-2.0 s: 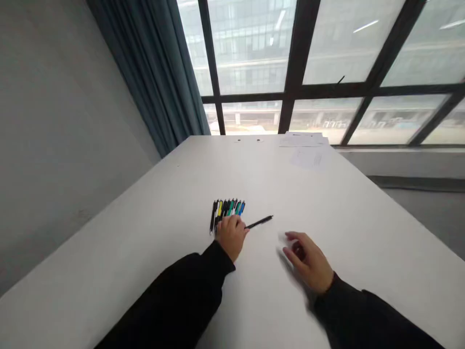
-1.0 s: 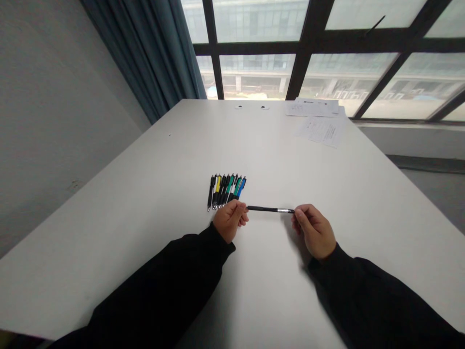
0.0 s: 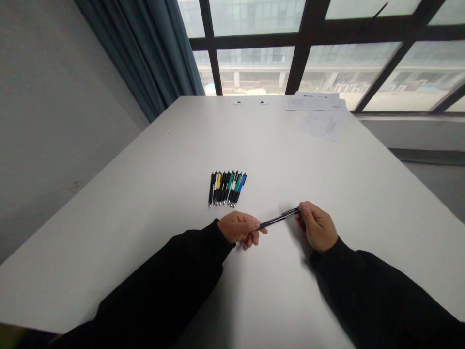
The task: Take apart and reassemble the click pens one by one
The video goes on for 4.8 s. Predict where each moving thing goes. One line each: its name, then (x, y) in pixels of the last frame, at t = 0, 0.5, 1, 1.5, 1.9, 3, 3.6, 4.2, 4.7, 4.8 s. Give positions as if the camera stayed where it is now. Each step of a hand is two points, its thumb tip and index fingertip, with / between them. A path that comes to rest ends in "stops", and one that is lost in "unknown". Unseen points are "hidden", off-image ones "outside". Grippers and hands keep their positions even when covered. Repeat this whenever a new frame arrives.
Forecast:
black click pen barrel: (278, 219) (251, 226) (248, 234) (245, 241) (246, 241) (245, 237) (247, 236) (249, 229) stops
left hand: (263, 223)/(264, 233) (277, 237)/(267, 228) (275, 235)/(263, 232) (272, 234)/(264, 248) (273, 235)/(262, 246) (272, 234)/(267, 244) (274, 237)/(271, 229) stops
right hand: (300, 205)/(299, 222) (277, 225)/(271, 228) (278, 226)/(283, 247) (277, 232)/(276, 244) (275, 234)/(278, 244) (278, 230)/(276, 242) (275, 237)/(277, 233) stops

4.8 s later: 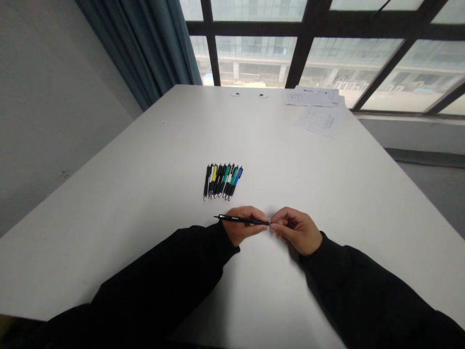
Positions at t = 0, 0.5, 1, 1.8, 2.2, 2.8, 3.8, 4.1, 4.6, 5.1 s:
black click pen barrel: (243, 220) (242, 221) (243, 221) (236, 214) (236, 211) stops
silver pen tip cone: (271, 224) (271, 224) (271, 225) (278, 225) hidden hidden (276, 215) stops
left hand: (268, 229)/(265, 223) (268, 229)/(265, 223) (269, 230)/(266, 223) (264, 223)/(260, 218) (263, 222)/(258, 217) (263, 221)/(259, 217) stops
right hand: (271, 227)/(274, 225) (270, 226)/(270, 231) (272, 224)/(272, 228) (274, 228)/(279, 227) (280, 226)/(278, 224) (277, 222)/(278, 221) (285, 225)/(283, 225) (284, 223)/(284, 223) stops

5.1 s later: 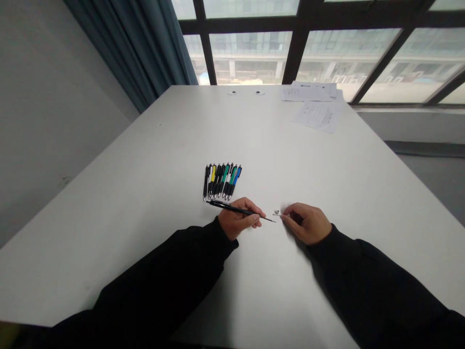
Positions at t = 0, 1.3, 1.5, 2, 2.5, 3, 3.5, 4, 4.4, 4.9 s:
black click pen barrel: (233, 208) (233, 202) (232, 202) (233, 202) (235, 203) (235, 203) (237, 206) (248, 226) (287, 222) (282, 218)
thin ink refill: (267, 219) (279, 220) (278, 217) (278, 219) (278, 218) stops
left hand: (261, 216)/(258, 214) (253, 208)/(251, 206) (254, 209)/(252, 207) (256, 210)/(253, 207) (257, 210)/(253, 207) (258, 211)/(254, 207) (261, 217)/(253, 210) (272, 239)/(264, 228) (264, 228)/(261, 222) (259, 218)/(262, 218)
right hand: (284, 217)/(285, 218) (295, 223)/(297, 226) (295, 222)/(296, 224) (293, 220)/(290, 219) (294, 220)/(292, 219) (295, 218)/(293, 219) (295, 218)/(295, 218) (274, 236)/(275, 234) (313, 224)/(312, 226) (307, 223)/(303, 221)

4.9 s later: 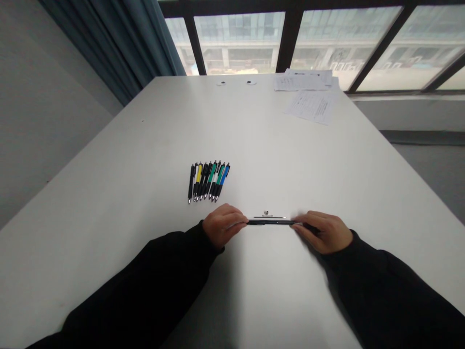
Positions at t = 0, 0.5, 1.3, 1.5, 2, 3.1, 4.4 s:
black click pen barrel: (270, 222) (269, 223) (268, 223) (268, 223) (268, 223) (254, 259) (252, 274)
thin ink refill: (270, 217) (270, 217) (270, 217) (270, 217) (270, 217) (270, 217) (298, 236)
left hand: (245, 224)/(248, 224) (243, 222)/(246, 223) (241, 222)/(239, 223) (241, 225)/(240, 224) (243, 224)/(239, 224) (263, 257)/(271, 254) (256, 279)/(260, 267)
right hand: (297, 227)/(293, 224) (295, 226)/(293, 223) (296, 226)/(294, 225) (296, 226)/(295, 225) (296, 225)/(294, 224) (280, 246)/(281, 245) (318, 220)/(310, 221)

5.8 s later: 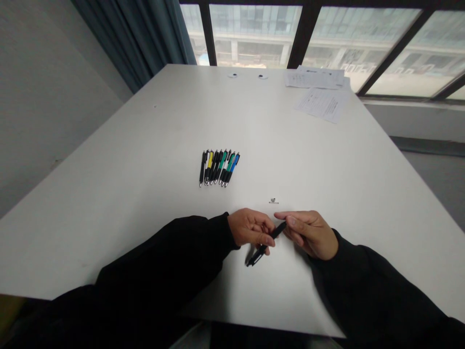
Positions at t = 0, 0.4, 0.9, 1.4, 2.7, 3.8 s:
small metal spring: (274, 203) (274, 203) (274, 203) (272, 210) (290, 215) hidden
left hand: (276, 246)/(273, 239) (276, 246)/(273, 237) (275, 241)/(273, 233) (274, 240)/(273, 234) (276, 244)/(273, 237) (272, 232)/(269, 226)
right hand: (288, 219)/(272, 217) (287, 220)/(273, 217) (284, 217)/(278, 206) (281, 213)/(278, 214) (294, 211)/(291, 212) (275, 208)/(271, 193)

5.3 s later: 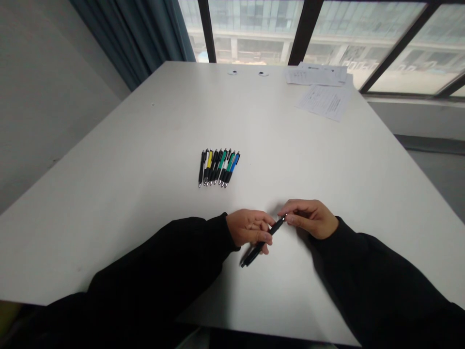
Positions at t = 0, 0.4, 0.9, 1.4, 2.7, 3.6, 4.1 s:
black click pen barrel: (264, 240) (262, 245) (263, 244) (261, 245) (254, 199) (275, 211) (272, 210)
left hand: (276, 242)/(275, 230) (275, 244)/(275, 232) (276, 242)/(276, 232) (277, 243)/(275, 232) (256, 198)/(249, 193) (277, 228)/(275, 218) (277, 228)/(274, 217)
right hand: (286, 218)/(280, 217) (283, 224)/(290, 232) (285, 216)/(292, 231) (284, 221)/(289, 229) (275, 227)/(269, 211) (278, 178)/(271, 194) (284, 177)/(272, 193)

